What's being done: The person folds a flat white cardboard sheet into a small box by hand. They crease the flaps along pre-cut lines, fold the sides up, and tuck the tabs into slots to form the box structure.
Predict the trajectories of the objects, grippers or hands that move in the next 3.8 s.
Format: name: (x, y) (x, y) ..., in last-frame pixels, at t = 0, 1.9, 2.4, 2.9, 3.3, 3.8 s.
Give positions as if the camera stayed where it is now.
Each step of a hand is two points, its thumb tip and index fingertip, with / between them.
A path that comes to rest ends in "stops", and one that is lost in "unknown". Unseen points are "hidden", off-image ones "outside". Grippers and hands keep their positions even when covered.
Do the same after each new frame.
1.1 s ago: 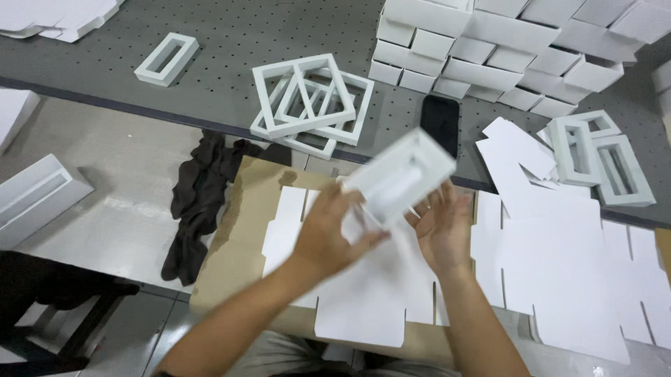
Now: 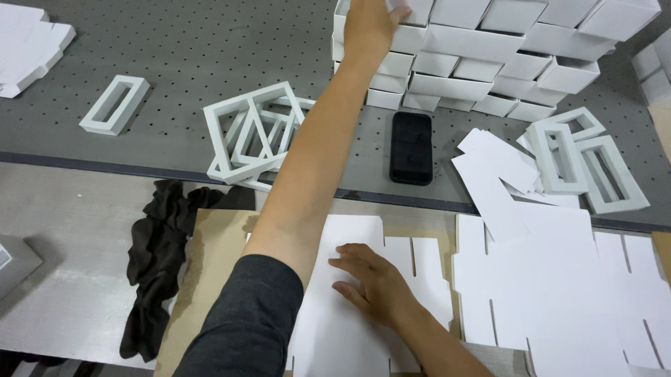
white die-cut cardboard sheet: (341, 309) (341, 309) (341, 309) (340, 301) (336, 299) (338, 292)
left hand: (407, 8)/outside outside outside/(340, 350) (326, 369)/(338, 354) (289, 365)/(300, 356) (299, 343)/(306, 303)
right hand: (336, 285)/(333, 264) (343, 278)/(344, 255) (358, 326)/(357, 291) (391, 374)/(361, 344) (394, 364)/(363, 354) (366, 351)/(371, 319)

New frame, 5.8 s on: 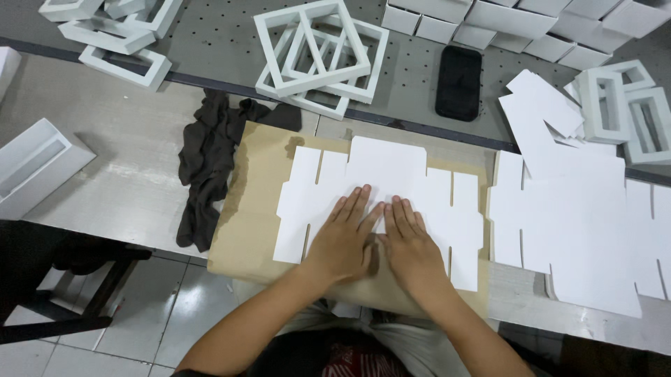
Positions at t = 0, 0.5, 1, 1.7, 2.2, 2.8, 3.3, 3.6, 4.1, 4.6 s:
white die-cut cardboard sheet: (381, 207) (380, 208) (381, 207) (394, 207) (376, 193) (371, 194) (374, 195) (374, 196) (376, 193) (377, 188)
left hand: (373, 243)/(380, 203) (373, 233)/(377, 202) (376, 223)/(378, 203) (296, 245)/(284, 204) (359, 265)/(363, 264) (353, 255)/(376, 231) (361, 276)/(361, 251) (355, 268)/(363, 253) (383, 247)/(368, 238) (371, 230)/(384, 212)
right hand: (382, 235)/(387, 208) (384, 241)/(380, 221) (383, 242)/(379, 223) (436, 240)/(420, 248) (373, 290)/(370, 268) (387, 257)/(398, 242) (376, 259)/(377, 237) (443, 229)/(440, 211) (395, 251)/(388, 249) (384, 227)/(390, 199)

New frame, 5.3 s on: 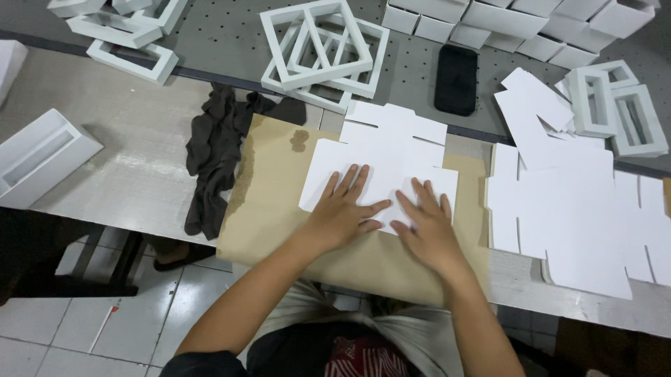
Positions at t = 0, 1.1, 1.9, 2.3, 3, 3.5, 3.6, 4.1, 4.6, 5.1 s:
white die-cut cardboard sheet: (382, 178) (381, 183) (416, 195) (411, 176) (391, 196) (389, 194) (389, 194) (389, 194) (391, 197) (362, 220)
left hand: (384, 224)/(388, 204) (384, 234)/(388, 234) (423, 280)/(431, 266) (421, 269)/(431, 258) (377, 257)/(394, 229) (395, 265)/(402, 248) (397, 266)/(401, 247) (388, 268)/(395, 245) (369, 274)/(378, 254) (405, 270)/(411, 260)
right hand: (393, 221)/(398, 194) (409, 230)/(419, 227) (449, 267)/(478, 267) (448, 260)/(463, 258) (420, 262)/(411, 249) (425, 273)/(403, 249) (418, 272)/(404, 251) (420, 279)/(406, 251) (404, 271)/(410, 240) (449, 212)/(480, 189)

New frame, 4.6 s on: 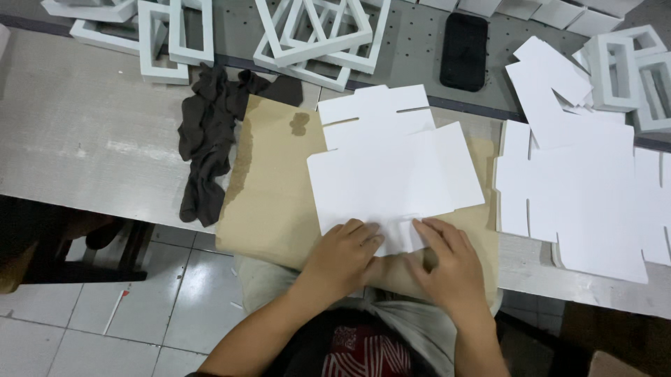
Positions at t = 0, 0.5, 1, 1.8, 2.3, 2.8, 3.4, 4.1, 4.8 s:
white die-cut cardboard sheet: (394, 178) (364, 203) (363, 203) (364, 202) (365, 203) (372, 204) (378, 200) (378, 191) (377, 192)
left hand: (372, 258)/(381, 238) (409, 254)/(416, 244) (397, 244)/(415, 221) (400, 241)/(420, 214) (394, 257)/(408, 214) (341, 280)/(362, 248) (364, 262)/(378, 246) (364, 229)/(373, 221) (366, 235)/(373, 221)
right hand: (409, 255)/(414, 223) (456, 193)/(490, 168) (426, 280)/(412, 248) (427, 226)/(436, 216) (422, 226)/(429, 229) (451, 244)/(443, 245) (401, 296)/(405, 252) (409, 230)/(416, 211) (402, 234)/(403, 217)

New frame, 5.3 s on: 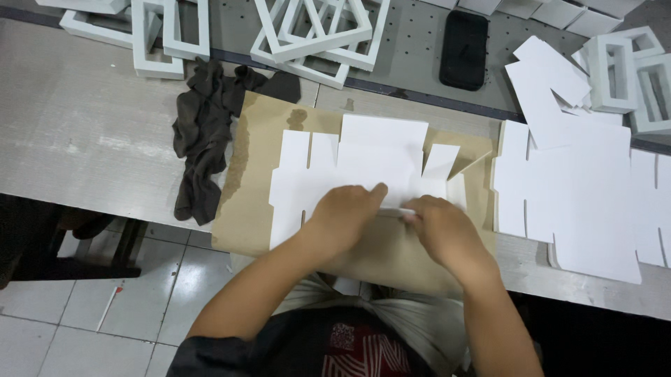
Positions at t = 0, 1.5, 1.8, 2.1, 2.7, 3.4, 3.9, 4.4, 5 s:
white die-cut cardboard sheet: (375, 188) (378, 187) (379, 188) (379, 187) (377, 181) (398, 180) stops
left hand: (358, 216)/(375, 199) (383, 235)/(374, 187) (387, 233)/(376, 187) (386, 229)/(376, 187) (277, 218)/(315, 177) (361, 264)/(364, 260) (373, 225)/(384, 221) (370, 240)/(392, 227) (379, 249)/(392, 227)
right hand: (412, 219)/(404, 210) (391, 222)/(392, 203) (384, 233)/(390, 198) (385, 232)/(389, 199) (410, 220)/(400, 212) (377, 294)/(383, 263) (406, 247)/(413, 236) (433, 240)/(423, 222) (441, 226)/(460, 189)

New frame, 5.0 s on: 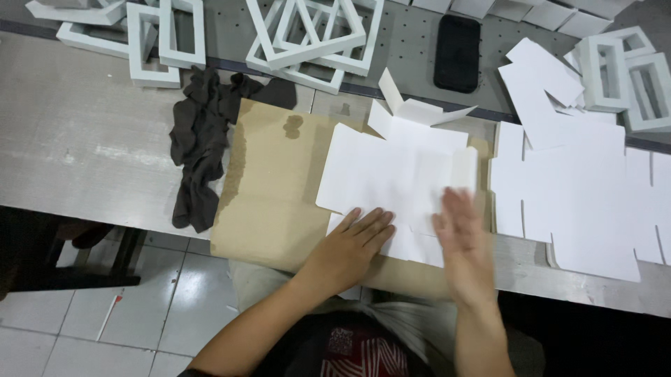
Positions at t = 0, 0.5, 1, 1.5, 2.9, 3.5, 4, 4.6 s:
left hand: (380, 251)/(392, 229) (385, 254)/(385, 239) (389, 220)/(405, 209) (402, 217)/(410, 202) (408, 228)/(413, 225) (408, 234)/(411, 235) (406, 245)/(403, 243) (359, 251)/(374, 210)
right hand: (442, 227)/(459, 190) (397, 264)/(401, 232) (425, 230)/(418, 219) (411, 216)/(410, 190) (443, 221)/(452, 225) (409, 234)/(416, 219) (417, 243)/(419, 233) (400, 248)/(397, 238)

